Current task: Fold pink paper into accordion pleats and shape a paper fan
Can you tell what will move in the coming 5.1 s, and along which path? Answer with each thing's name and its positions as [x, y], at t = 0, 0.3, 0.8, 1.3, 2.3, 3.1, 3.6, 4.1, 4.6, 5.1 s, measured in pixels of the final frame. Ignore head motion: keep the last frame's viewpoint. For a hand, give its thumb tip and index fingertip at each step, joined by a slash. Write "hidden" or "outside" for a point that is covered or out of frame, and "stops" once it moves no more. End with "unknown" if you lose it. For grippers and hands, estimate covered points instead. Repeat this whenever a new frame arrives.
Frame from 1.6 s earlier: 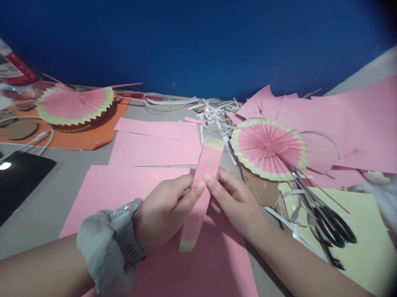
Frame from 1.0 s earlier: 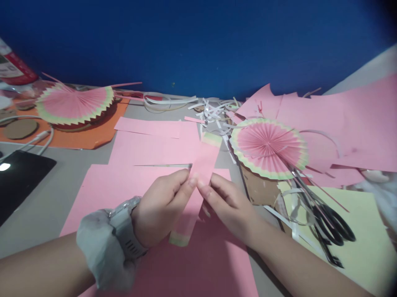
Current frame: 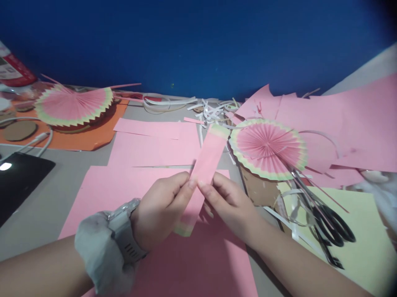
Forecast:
folded pink paper strip with green ends: [201, 179] [201, 178] [203, 167] [205, 166] [206, 155] [206, 150] [207, 144] [207, 140] [202, 139] [181, 149]
left hand: [196, 178]/[194, 199] [197, 178]/[199, 198] [199, 178]/[200, 201] [202, 178]/[205, 201] [198, 178]/[191, 197] [198, 180]/[190, 199] [198, 176]/[188, 196] [197, 175]/[187, 199] [196, 175]/[189, 200] [200, 174]/[196, 184]
right hand: [200, 183]/[201, 195] [201, 184]/[203, 194] [203, 179]/[207, 194] [204, 181]/[211, 194] [203, 177]/[210, 191] [205, 176]/[211, 192] [201, 177]/[208, 191] [200, 179]/[208, 199] [200, 181]/[212, 197] [194, 191]/[208, 205]

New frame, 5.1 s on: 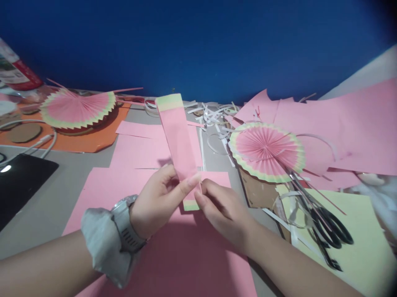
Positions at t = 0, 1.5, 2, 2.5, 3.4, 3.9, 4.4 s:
folded pink paper strip with green ends: [182, 151] [187, 153] [196, 156] [189, 164] [185, 167] [181, 175] [180, 170]
left hand: [200, 176]/[196, 186] [189, 165]/[187, 177] [195, 172]/[193, 181] [197, 176]/[195, 199] [178, 156]/[180, 176] [171, 148]/[176, 158] [158, 137]/[169, 153]
right hand: [194, 192]/[208, 207] [188, 197]/[190, 203] [195, 191]/[199, 206] [194, 199]/[201, 211] [192, 199]/[194, 210] [189, 205]/[192, 219] [192, 195]/[191, 200]

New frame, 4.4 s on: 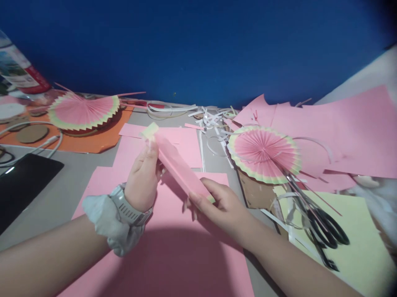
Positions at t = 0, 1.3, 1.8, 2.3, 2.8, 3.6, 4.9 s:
folded pink paper strip with green ends: [180, 170] [194, 194] [197, 207] [206, 214] [211, 192] [196, 195] [184, 187]
left hand: [160, 139]/[170, 154] [195, 172]/[187, 191] [201, 179]/[190, 202] [208, 190]/[191, 212] [217, 213]/[209, 222] [160, 147]/[183, 153] [173, 148]/[177, 157]
right hand: [191, 194]/[191, 199] [198, 186]/[212, 203] [199, 186]/[214, 204] [211, 179]/[215, 199] [223, 173]/[220, 191] [218, 214]/[200, 193] [193, 189]/[204, 202]

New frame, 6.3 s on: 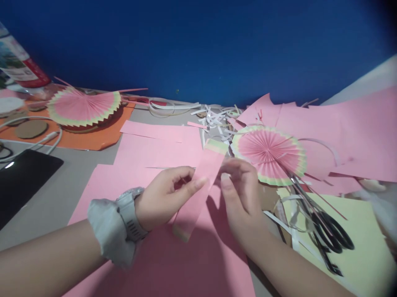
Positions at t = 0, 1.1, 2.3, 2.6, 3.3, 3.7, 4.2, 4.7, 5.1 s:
folded pink paper strip with green ends: [198, 190] [204, 205] [199, 210] [201, 226] [199, 229] [202, 242] stops
right hand: [221, 179]/[225, 167] [214, 187]/[220, 207] [205, 185]/[209, 192] [205, 185]/[204, 198] [205, 189]/[214, 204] [208, 186]/[220, 202] [206, 187]/[219, 203] [206, 186]/[213, 202] [206, 186]/[213, 202]

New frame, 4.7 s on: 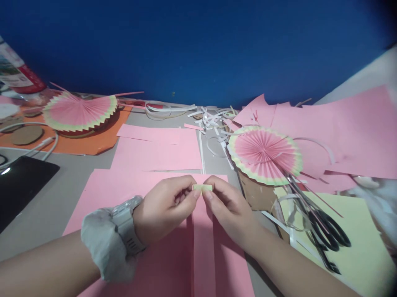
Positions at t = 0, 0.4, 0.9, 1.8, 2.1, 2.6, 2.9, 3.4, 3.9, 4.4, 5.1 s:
folded pink paper strip with green ends: [203, 246] [202, 246] [185, 244] [193, 244] [190, 246] [188, 246] [190, 246] [193, 249] [190, 247] [190, 247] [199, 248]
left hand: [201, 189]/[194, 203] [198, 189]/[190, 202] [192, 187]/[184, 200] [198, 189]/[186, 205] [195, 195]/[183, 205] [196, 197]/[185, 208] [199, 189]/[188, 205] [193, 195]/[184, 208] [193, 193]/[184, 206] [192, 196]/[184, 207] [195, 189]/[186, 210]
right hand: [204, 188]/[210, 204] [203, 188]/[211, 203] [201, 190]/[212, 205] [207, 189]/[212, 205] [203, 191]/[209, 203] [202, 194]/[210, 207] [202, 191]/[209, 208] [202, 197]/[210, 211] [202, 197]/[211, 211] [202, 194]/[209, 209] [203, 193]/[212, 209]

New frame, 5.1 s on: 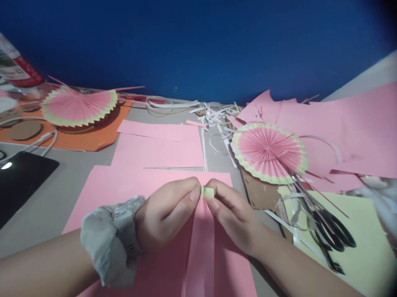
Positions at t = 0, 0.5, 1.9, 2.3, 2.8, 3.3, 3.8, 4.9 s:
folded pink paper strip with green ends: [202, 247] [190, 246] [192, 247] [195, 247] [195, 248] [199, 248] [202, 247] [206, 249]
left hand: [198, 187]/[189, 209] [203, 184]/[199, 204] [197, 195]/[189, 206] [196, 193]/[185, 206] [193, 194]/[187, 204] [195, 197]/[188, 206] [203, 190]/[199, 204] [213, 193]/[196, 204]

